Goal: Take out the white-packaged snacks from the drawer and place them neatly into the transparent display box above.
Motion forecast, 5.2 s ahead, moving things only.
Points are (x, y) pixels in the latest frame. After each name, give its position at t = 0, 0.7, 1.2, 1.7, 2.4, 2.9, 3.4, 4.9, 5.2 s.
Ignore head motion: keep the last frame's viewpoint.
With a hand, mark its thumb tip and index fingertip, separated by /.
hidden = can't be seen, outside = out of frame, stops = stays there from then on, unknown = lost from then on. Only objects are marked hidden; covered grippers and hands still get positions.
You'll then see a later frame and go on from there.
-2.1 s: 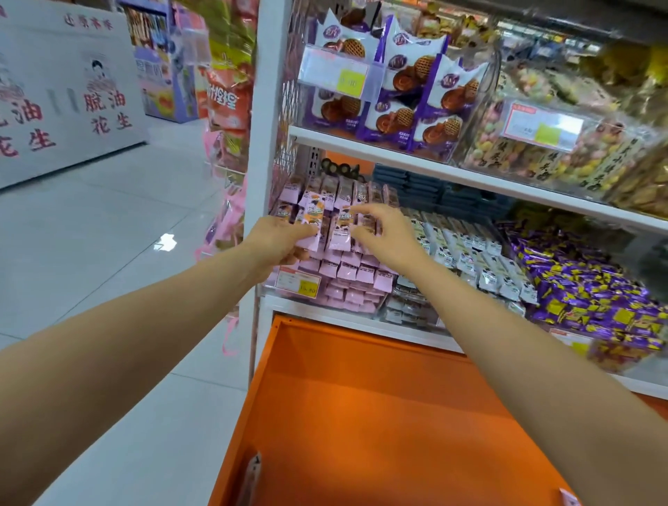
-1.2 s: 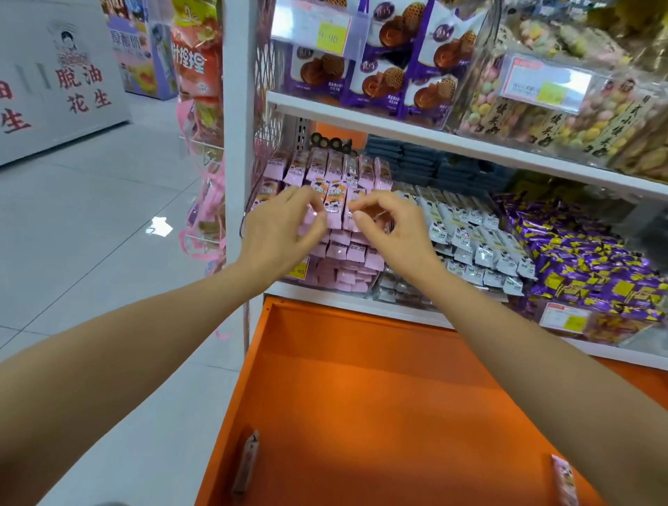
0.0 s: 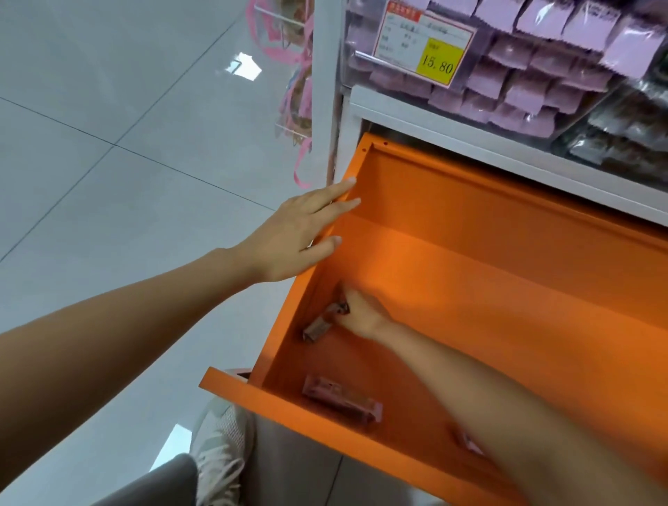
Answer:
white snack packet: (325, 321) (363, 269) (552, 225) hidden hidden hidden hidden hidden hidden
pink snack packet: (342, 400) (342, 400) (342, 400) (342, 400) (342, 400) (342, 400) (339, 397) hidden (426, 327)
pink snack packet: (472, 443) (472, 443) (472, 443) (472, 443) (472, 443) (472, 443) hidden hidden (463, 366)
left hand: (339, 235)/(358, 197) (357, 220)/(361, 213) (496, 203)/(473, 209) outside outside (421, 238)/(427, 229) (362, 257)/(365, 241) unknown
right hand: (330, 313)/(334, 299) (376, 253)/(391, 242) (499, 194)/(514, 155) outside outside (442, 265)/(444, 248) (349, 400)/(350, 375) unknown

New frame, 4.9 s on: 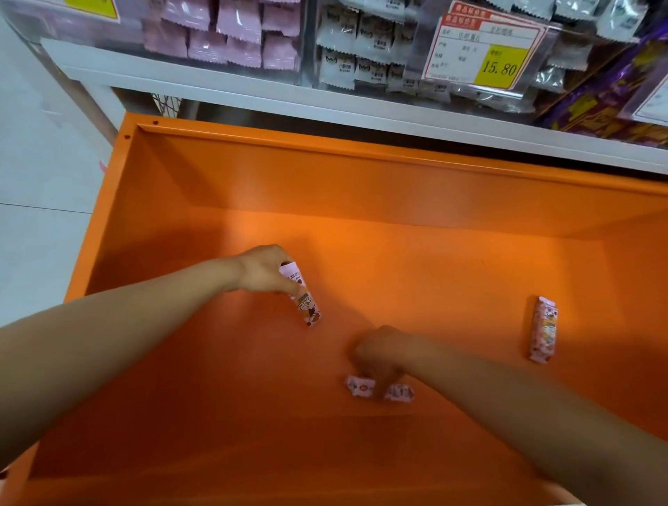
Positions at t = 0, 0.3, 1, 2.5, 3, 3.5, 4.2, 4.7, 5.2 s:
pink snack packet: hidden (297, 293) (289, 290) (274, 229) (257, 224) (236, 219) (153, 152) hidden outside
pink snack packet: hidden (348, 316) (350, 285) (307, 210) (319, 224) (273, 216) (218, 146) hidden outside

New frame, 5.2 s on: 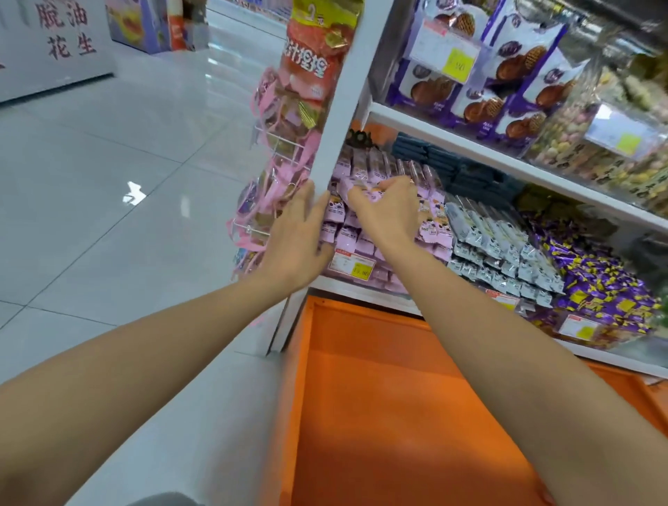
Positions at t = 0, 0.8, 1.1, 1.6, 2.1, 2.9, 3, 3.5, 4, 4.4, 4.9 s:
pink snack packet: (559, 453) (559, 453) (559, 453) (559, 453) (552, 459) (484, 409) (482, 405) (476, 381) (520, 340) (496, 233) (464, 215)
left hand: (327, 241)/(322, 187) (339, 248)/(344, 238) (404, 319)/(401, 318) (432, 430)/(434, 407) (426, 452)/(427, 422) (422, 444)/(427, 421) (425, 438)/(425, 419) (436, 366)/(434, 373) (438, 297)/(428, 283) (415, 254)/(409, 219) (420, 254)/(434, 222)
right hand: (356, 183)/(381, 186) (378, 215)/(373, 210) (430, 309)/(426, 310) (489, 414)/(491, 401) (520, 462)/(533, 445) (481, 420)/(479, 410) (474, 421)/(474, 411) (455, 399)/(454, 381) (508, 339)/(502, 321) (490, 232)/(497, 222) (454, 216)/(464, 216)

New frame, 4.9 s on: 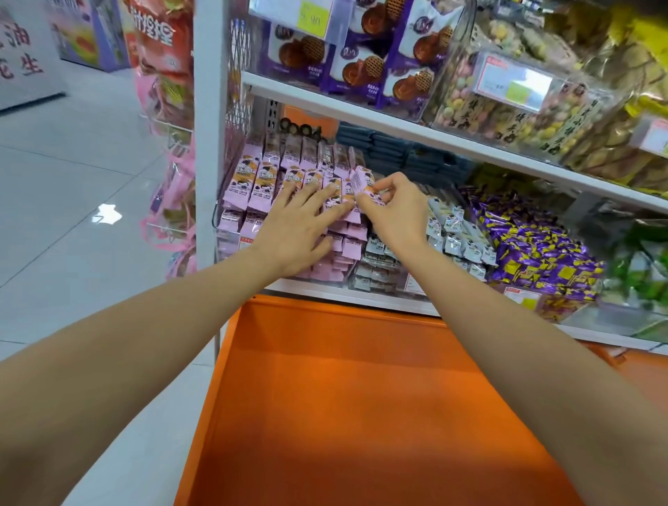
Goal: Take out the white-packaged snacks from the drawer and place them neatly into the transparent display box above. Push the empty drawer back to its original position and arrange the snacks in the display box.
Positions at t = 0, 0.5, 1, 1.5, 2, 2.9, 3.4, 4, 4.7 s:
orange drawer: (417, 412) (417, 412) (417, 412) (417, 412) (417, 412) (433, 407) (420, 379) (405, 363) (400, 344)
pink snack packet: (366, 188) (371, 195) (368, 197) stops
left hand: (331, 236)/(344, 200) (333, 228)/(337, 200) (333, 238)/(339, 204) (302, 282)/(316, 256) (326, 411)/(323, 396) (339, 449)/(334, 389) (316, 440)/(343, 398) (304, 392)/(325, 348) (308, 357)/(321, 314)
right hand: (359, 191)/(372, 190) (356, 192)/(370, 194) (361, 205)/(364, 200) (354, 231)/(359, 216) (346, 340)/(345, 326) (361, 403)/(362, 381) (365, 431)/(385, 384) (364, 406)/(381, 363) (356, 363)/(377, 325)

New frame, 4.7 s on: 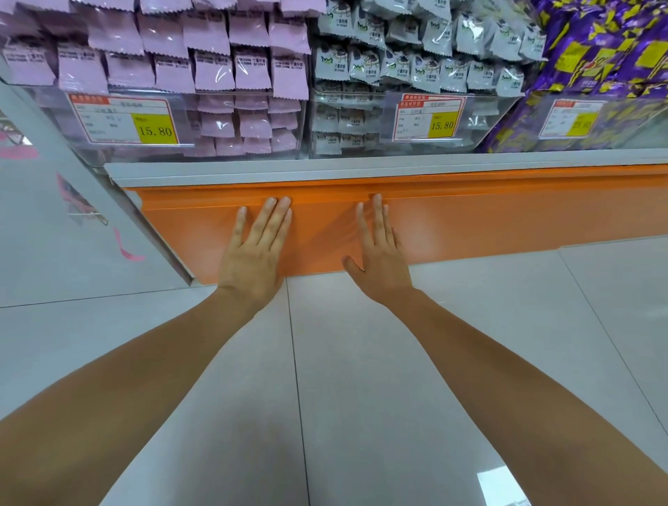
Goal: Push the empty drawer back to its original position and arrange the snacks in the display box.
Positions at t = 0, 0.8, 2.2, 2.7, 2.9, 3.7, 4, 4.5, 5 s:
left hand: (283, 261)/(284, 205) (282, 255)/(293, 222) (105, 9)/outside outside (130, 1)/outside outside outside outside outside
right hand: (346, 255)/(364, 204) (344, 250)/(350, 204) outside outside outside outside outside outside outside

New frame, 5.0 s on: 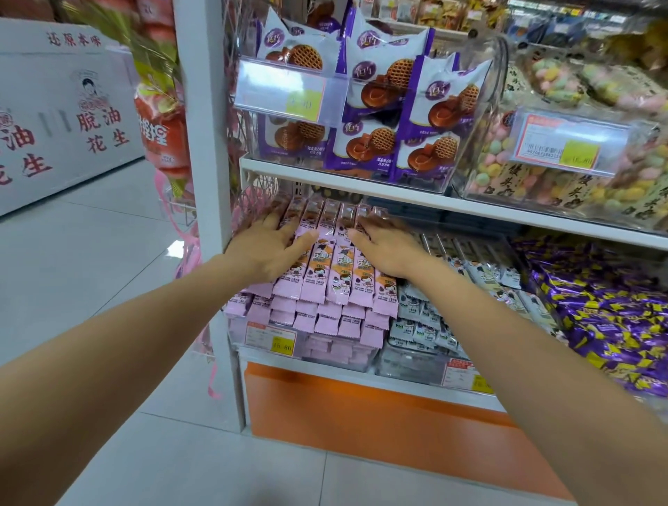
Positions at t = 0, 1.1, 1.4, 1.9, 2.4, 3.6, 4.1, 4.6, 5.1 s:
left hand: (317, 234)/(297, 216) (317, 236)/(313, 212) (316, 238)/(311, 213) (316, 270)/(320, 240) (297, 322)/(306, 250) (255, 304)/(257, 246) (321, 310)/(334, 256) (467, 323)/(471, 270) (481, 326)/(464, 266)
right hand: (348, 231)/(358, 218) (357, 230)/(359, 210) (349, 229)/(346, 212) (326, 259)/(332, 221) (322, 318)/(326, 251) (288, 313)/(289, 244) (378, 315)/(395, 252) (478, 330)/(475, 276) (472, 327)/(471, 279)

